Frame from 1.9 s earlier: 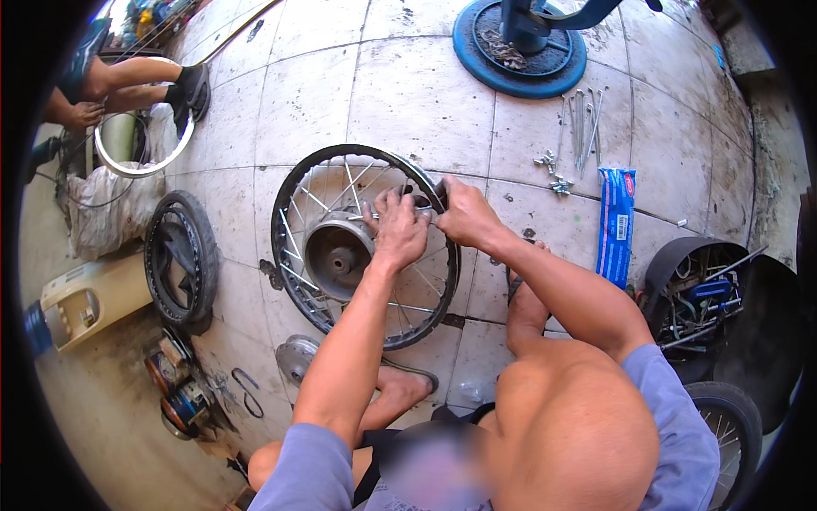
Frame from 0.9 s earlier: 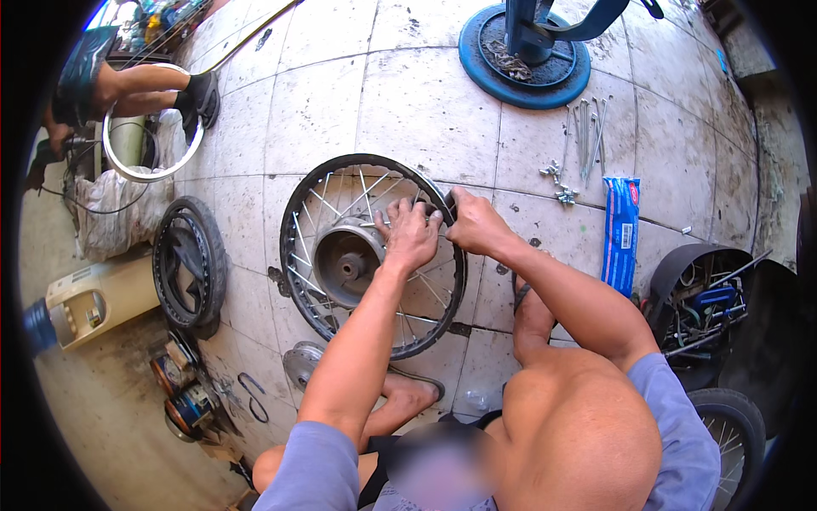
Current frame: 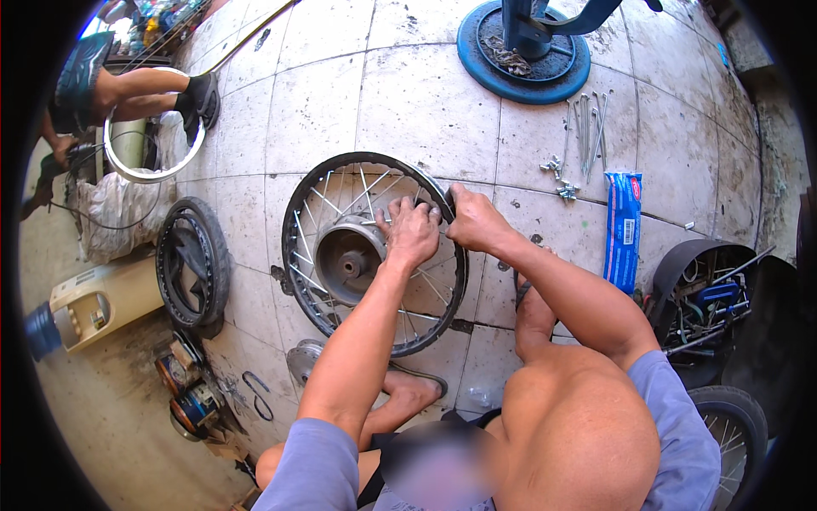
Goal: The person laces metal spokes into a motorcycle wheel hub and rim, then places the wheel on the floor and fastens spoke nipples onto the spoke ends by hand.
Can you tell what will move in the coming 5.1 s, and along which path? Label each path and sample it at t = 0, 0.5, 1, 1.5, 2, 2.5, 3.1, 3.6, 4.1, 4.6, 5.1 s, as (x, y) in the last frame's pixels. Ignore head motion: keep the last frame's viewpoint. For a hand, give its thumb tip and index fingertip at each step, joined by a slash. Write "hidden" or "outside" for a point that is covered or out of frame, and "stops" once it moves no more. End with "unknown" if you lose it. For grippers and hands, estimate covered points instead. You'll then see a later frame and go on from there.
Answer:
left hand: (435, 216)/(425, 217) (437, 216)/(429, 216) (436, 218)/(427, 215) (433, 221)/(426, 214) (440, 229)/(431, 217) (442, 222)/(431, 218) (439, 229)/(431, 218) (443, 222)/(433, 223) (423, 210)/(415, 196) (437, 211)/(437, 201) (440, 212)/(443, 202)
right hand: (450, 216)/(457, 202) (448, 217)/(454, 201) (449, 222)/(455, 203) (452, 229)/(456, 208) (456, 231)/(460, 210) (458, 229)/(462, 210) (455, 234)/(459, 214) (460, 235)/(465, 217) (548, 171)/(551, 159) (471, 201)/(467, 195) (463, 210)/(458, 204)

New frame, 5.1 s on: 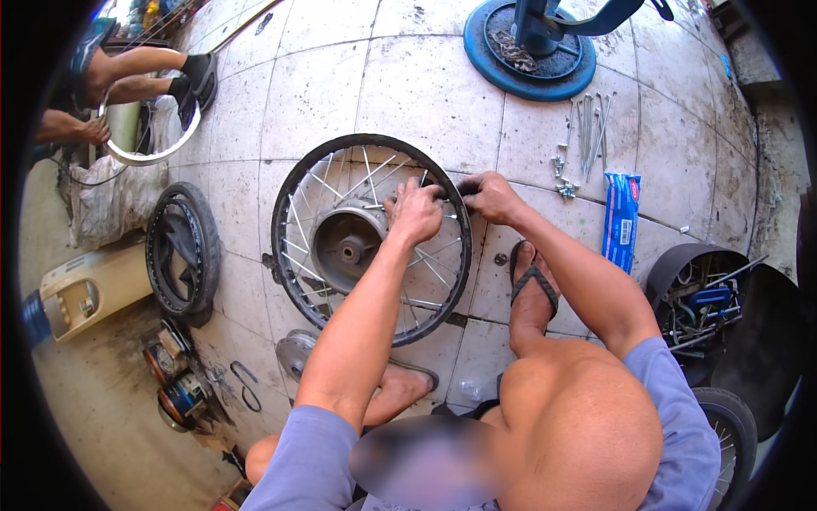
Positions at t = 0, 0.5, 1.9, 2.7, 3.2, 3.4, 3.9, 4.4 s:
left hand: (437, 203)/(440, 194) (440, 201)/(429, 194) (440, 207)/(430, 201) (440, 208)/(431, 205) (443, 227)/(434, 223) (443, 228)/(435, 221) (447, 247)/(439, 234) (436, 210)/(438, 197)
right hand: (461, 202)/(455, 197) (460, 210)/(454, 171) (454, 212)/(458, 189) (457, 218)/(460, 194) (454, 240)/(465, 212) (456, 242)/(465, 215) (462, 268)/(477, 243) (556, 140)/(554, 133)

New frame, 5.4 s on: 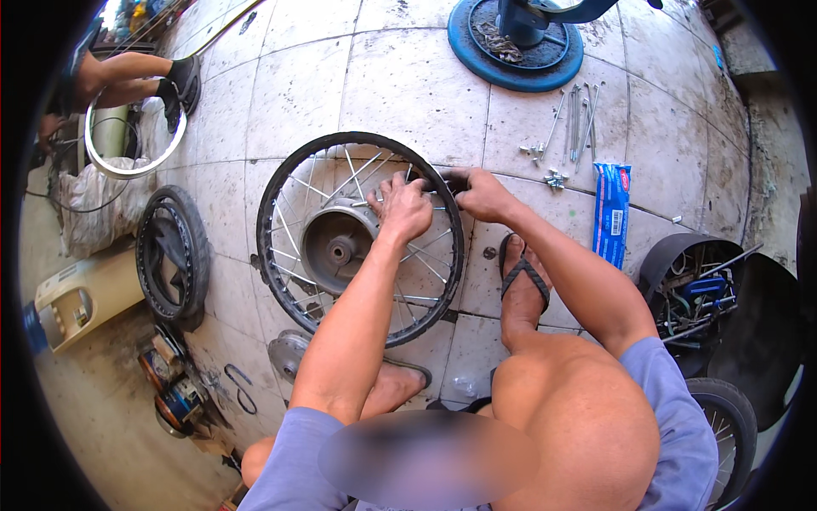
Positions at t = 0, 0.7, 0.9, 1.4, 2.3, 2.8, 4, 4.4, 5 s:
small silver spoke nipple: hidden hidden hidden hidden hidden hidden (498, 140) (451, 205) (456, 208)
left hand: (427, 198)/(425, 189) (427, 193)/(415, 190) (426, 191)/(416, 191) (427, 194)/(415, 193) (429, 206)/(418, 205) (427, 209)/(420, 206) (419, 208)/(413, 192) (426, 218)/(427, 208) (434, 220)/(435, 210)
right hand: (448, 199)/(437, 184) (443, 198)/(438, 165) (444, 203)/(439, 170) (444, 206)/(441, 175) (450, 215)/(453, 196) (447, 221)/(453, 201) (506, 145)/(506, 145) (456, 201)/(450, 195) (458, 211)/(453, 205)

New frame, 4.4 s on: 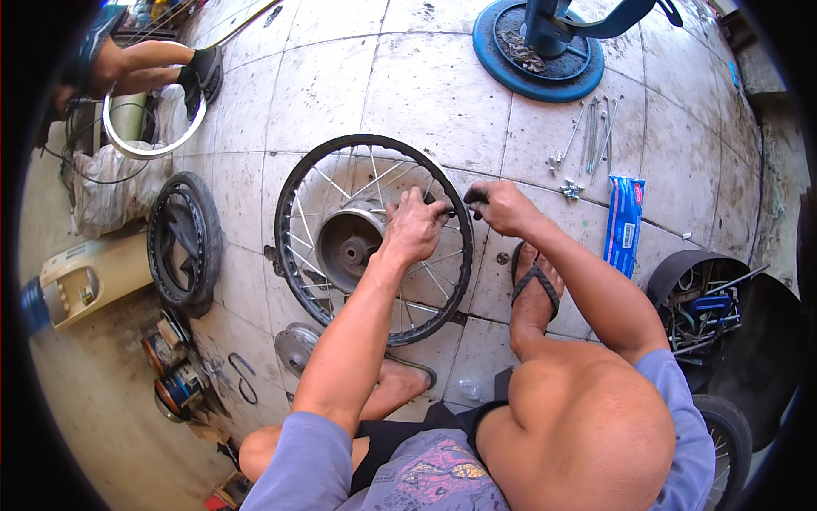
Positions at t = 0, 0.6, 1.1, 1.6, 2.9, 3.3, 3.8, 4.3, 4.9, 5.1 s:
left hand: (444, 219)/(445, 210) (452, 221)/(453, 212) (447, 221)/(439, 202) (450, 212)/(439, 208) (449, 220)/(440, 217) (452, 233)/(444, 226) (454, 252)/(446, 243) (433, 210)/(428, 191) (439, 208)/(440, 199) (442, 211)/(445, 203)
right hand: (474, 204)/(468, 198) (475, 215)/(471, 209) (468, 230)/(464, 200) (467, 228)/(471, 204) (468, 234)/(473, 216) (467, 248)/(475, 229) (462, 269)/(477, 244) (549, 176)/(547, 169) (552, 168)/(550, 160) (545, 174)/(546, 166)

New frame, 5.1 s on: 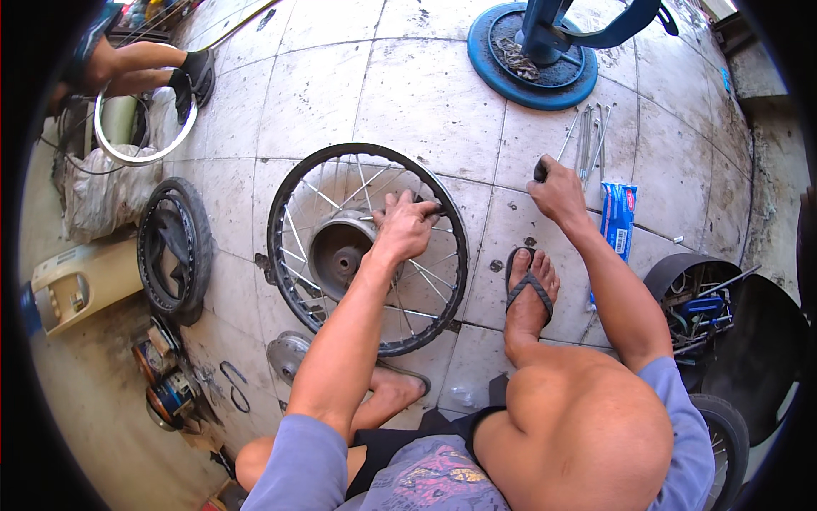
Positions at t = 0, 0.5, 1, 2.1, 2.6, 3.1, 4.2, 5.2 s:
small silver spoke nipple: hidden hidden hidden hidden hidden hidden (528, 183) (456, 219)
left hand: (434, 219)/(436, 211) (437, 224)/(441, 214) (437, 225)/(435, 215) (438, 219)/(427, 217) (440, 226)/(430, 224) (440, 226)/(429, 224) (447, 250)/(438, 239) (434, 228)/(434, 220)
right hand: (536, 181)/(536, 173) (463, 216)/(458, 207) (459, 230)/(453, 218) (455, 233)/(455, 215) (459, 240)/(463, 226) (458, 240)/(463, 222) (523, 189)/(524, 178) (457, 221)/(452, 213)

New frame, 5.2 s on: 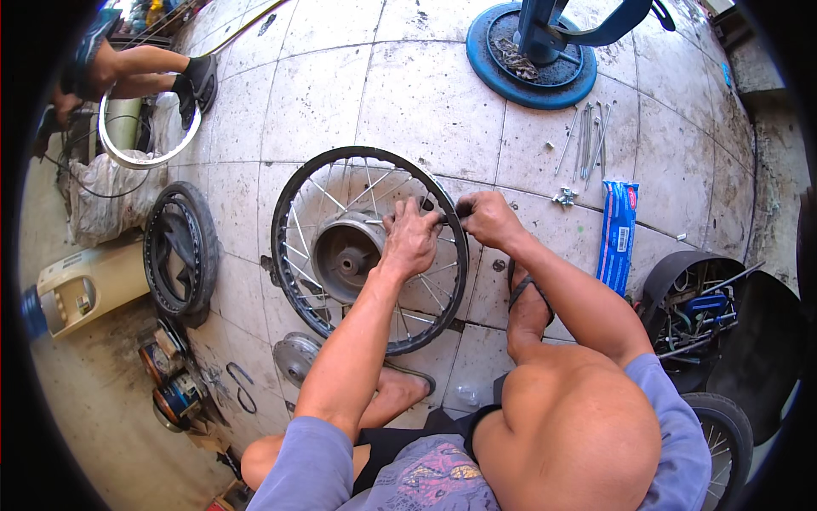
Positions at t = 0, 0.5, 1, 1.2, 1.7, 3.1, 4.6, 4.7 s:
right hand: (461, 221)/(456, 213) (458, 242)/(458, 208) stops

